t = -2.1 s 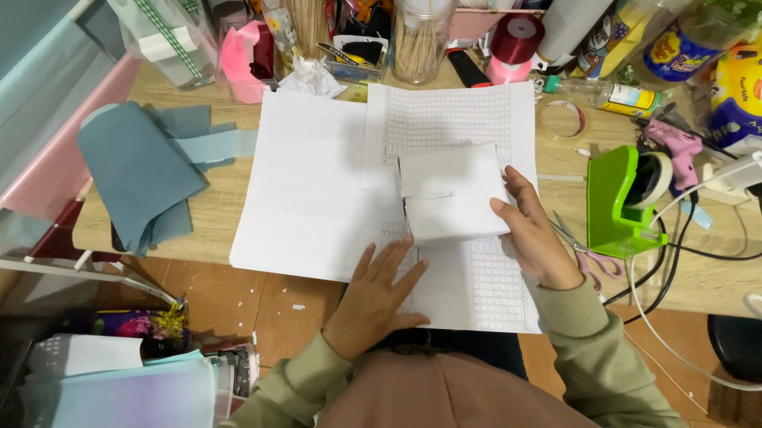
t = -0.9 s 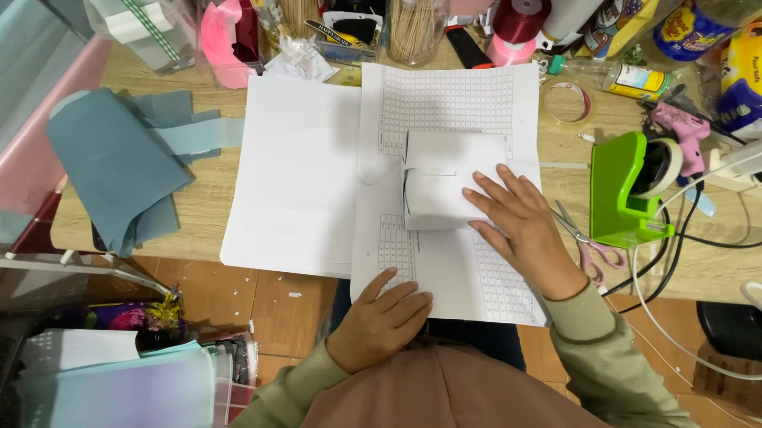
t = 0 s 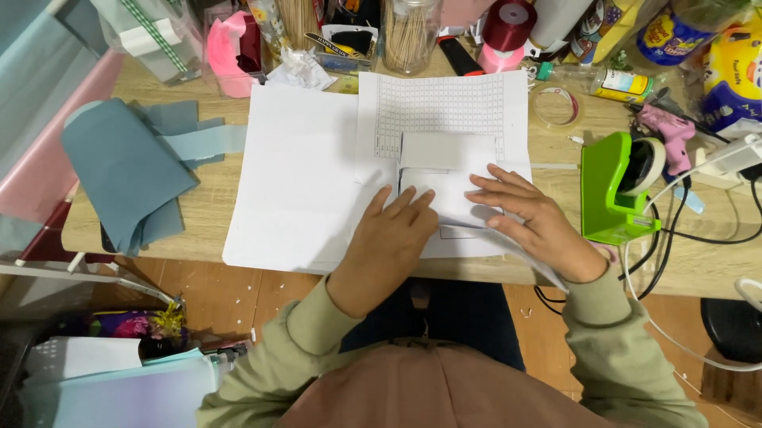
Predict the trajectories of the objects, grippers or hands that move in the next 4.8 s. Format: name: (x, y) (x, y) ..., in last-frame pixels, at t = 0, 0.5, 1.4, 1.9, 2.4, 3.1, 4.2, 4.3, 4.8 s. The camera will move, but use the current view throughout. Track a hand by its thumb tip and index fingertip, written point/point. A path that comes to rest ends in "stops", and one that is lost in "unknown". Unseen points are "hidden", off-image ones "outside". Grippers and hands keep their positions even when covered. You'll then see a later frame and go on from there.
small white box: (448, 170) (448, 170) (448, 170) (448, 170) (448, 170) (448, 170) (441, 185) (439, 187) (447, 183)
white paper sheet with printed tables: (443, 178) (445, 180) (443, 184) (443, 181) (443, 180) (449, 200) (446, 204) stops
left hand: (429, 224)/(427, 224) (428, 193)/(406, 208) (418, 198)/(416, 205) (417, 192)/(415, 193) (419, 194)/(419, 171) (393, 298)/(391, 267) (370, 275)/(354, 230) (377, 280)/(355, 231) (379, 283)/(363, 237)
right hand: (483, 220)/(467, 199) (539, 257)/(529, 221) (530, 195)/(553, 175) (453, 185)/(457, 180) (454, 183)/(459, 180) (500, 181)/(498, 140) (456, 230)/(448, 130) (452, 209)/(470, 116) (411, 215)/(407, 175)

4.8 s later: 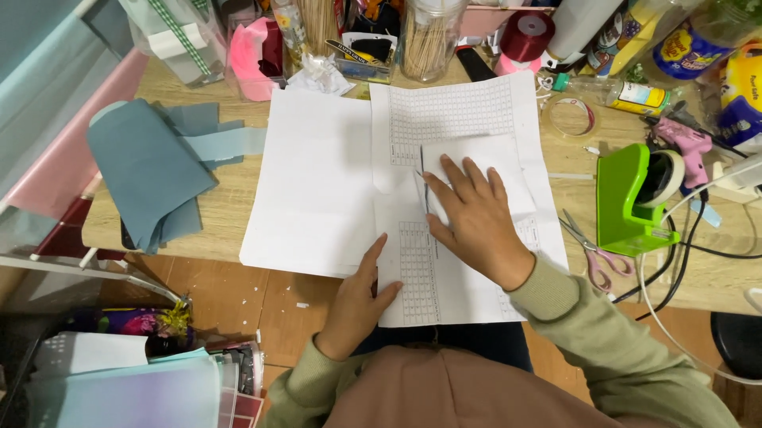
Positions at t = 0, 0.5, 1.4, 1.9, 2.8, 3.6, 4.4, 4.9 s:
small white box: (473, 185) (480, 181) (459, 180) (461, 181) (463, 182) (462, 176) (457, 166) (457, 166)
white paper sheet with printed tables: (462, 207) (464, 205) (459, 201) (459, 199) (460, 189) (461, 187) (462, 191) (453, 190)
left hand: (397, 283)/(381, 238) (394, 281)/(379, 237) (374, 275)/(369, 244) (411, 254)/(416, 230) (475, 238)/(469, 210) (450, 222)/(454, 212) (404, 264)/(407, 209) (390, 249)/(383, 222)
right hand: (430, 217)/(428, 177) (502, 250)/(496, 152) (494, 231)/(459, 167) (483, 346)/(456, 270) (478, 270)/(477, 264) (569, 233)/(570, 249) (468, 200)/(478, 204) (467, 199)/(478, 203)

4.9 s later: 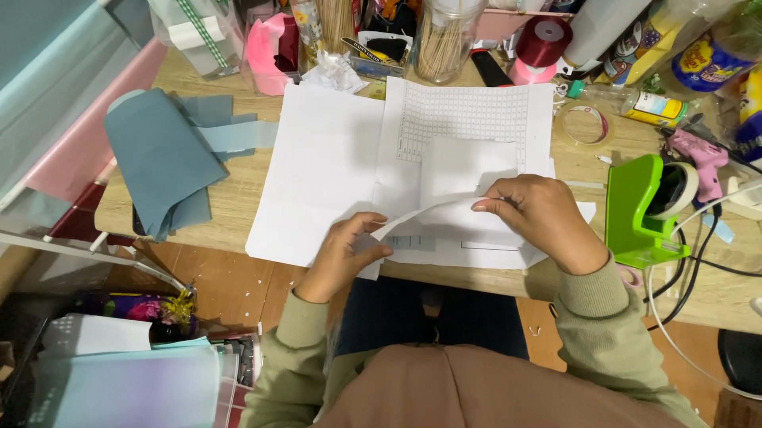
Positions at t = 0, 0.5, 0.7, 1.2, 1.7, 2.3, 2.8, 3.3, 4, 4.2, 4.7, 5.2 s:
white paper sheet with printed tables: (462, 193) (464, 190) (465, 190) (466, 187) (467, 179) (460, 139) (459, 137) (463, 140) (473, 168) (472, 180) (472, 179) (468, 186)
left hand: (396, 249)/(390, 221) (372, 210)/(376, 232) (371, 198)/(359, 184) (486, 255)/(488, 216) (480, 245)/(491, 215) (474, 235)/(485, 210) (475, 226)/(483, 203) (469, 226)/(476, 207) (472, 206)/(461, 159) (455, 196)/(449, 187) (457, 176)/(447, 176) (451, 189)/(445, 176)
right hand: (476, 203)/(487, 208) (476, 199)/(487, 203) (474, 197)/(487, 200) (473, 198)/(490, 196) (490, 197)/(495, 188) (483, 197)/(489, 195) (482, 193)/(491, 194) (481, 188)/(491, 194) (487, 191)/(497, 190) (486, 193)/(496, 188) (486, 186)/(495, 183) (562, 167)/(557, 149)

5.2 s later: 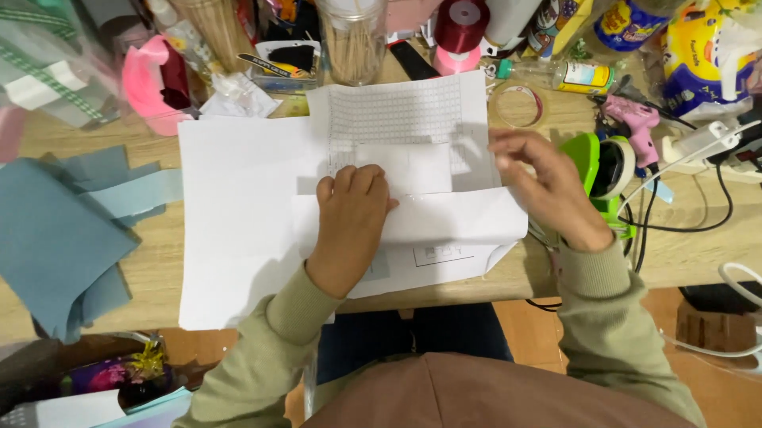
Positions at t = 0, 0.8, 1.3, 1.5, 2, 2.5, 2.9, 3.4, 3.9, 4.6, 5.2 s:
white paper sheet with printed tables: (407, 196) (408, 149) (405, 164) (407, 170) (402, 198) (414, 187) (417, 188) (410, 206) (405, 210) (421, 216) (434, 210)
left hand: (391, 201)/(382, 188) (405, 178)/(386, 190) (395, 186)/(385, 188) (395, 185)/(385, 185) (442, 251)/(416, 223) (439, 268)/(414, 216) (448, 270)/(424, 218) (440, 243)/(424, 207) (412, 208)/(404, 159) (414, 212)/(408, 174) (416, 215)/(411, 176)
right hand: (496, 164)/(489, 145) (518, 217)/(501, 227) (508, 211)/(519, 162) (501, 179)/(505, 151) (420, 232)/(407, 215) (415, 87)/(400, 75) (407, 87)/(420, 85) (428, 163)/(410, 156) (420, 179)/(411, 174) (471, 204)/(452, 185) (505, 159)/(523, 127)

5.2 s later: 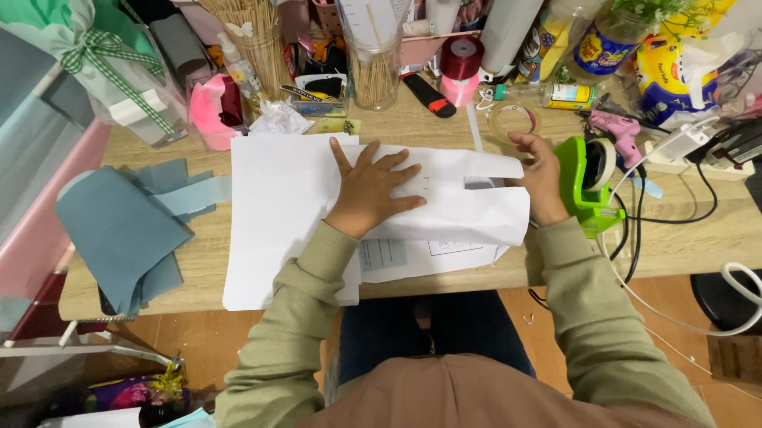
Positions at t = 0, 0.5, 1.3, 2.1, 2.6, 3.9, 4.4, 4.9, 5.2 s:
left hand: (422, 201)/(417, 172) (421, 198)/(417, 172) (399, 160)/(398, 147) (337, 200)/(331, 156) (348, 189)/(350, 173) (432, 209)/(422, 179) (417, 203)/(420, 181) stops
right hand: (498, 163)/(511, 135) (532, 134)/(525, 128) (425, 200)/(422, 174) (428, 209)/(417, 183) (427, 209)/(416, 183) (427, 211)/(418, 187) (518, 158)/(505, 117) (536, 125)/(516, 132) (512, 212)/(508, 216)

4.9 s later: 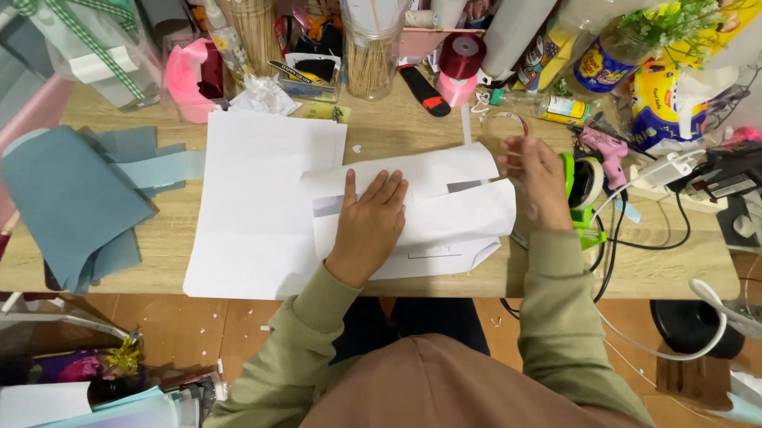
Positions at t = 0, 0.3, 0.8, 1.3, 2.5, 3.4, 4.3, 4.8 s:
small piece of tape: hidden hidden hidden hidden (596, 232) (578, 266) (409, 190) (408, 193)
right hand: (531, 137)/(510, 141) (496, 224)/(493, 227) (509, 207)/(509, 220) (604, 215)/(598, 221) (595, 236)/(604, 232) (576, 267)/(583, 275) (415, 192)/(413, 189) (413, 201)/(413, 187)

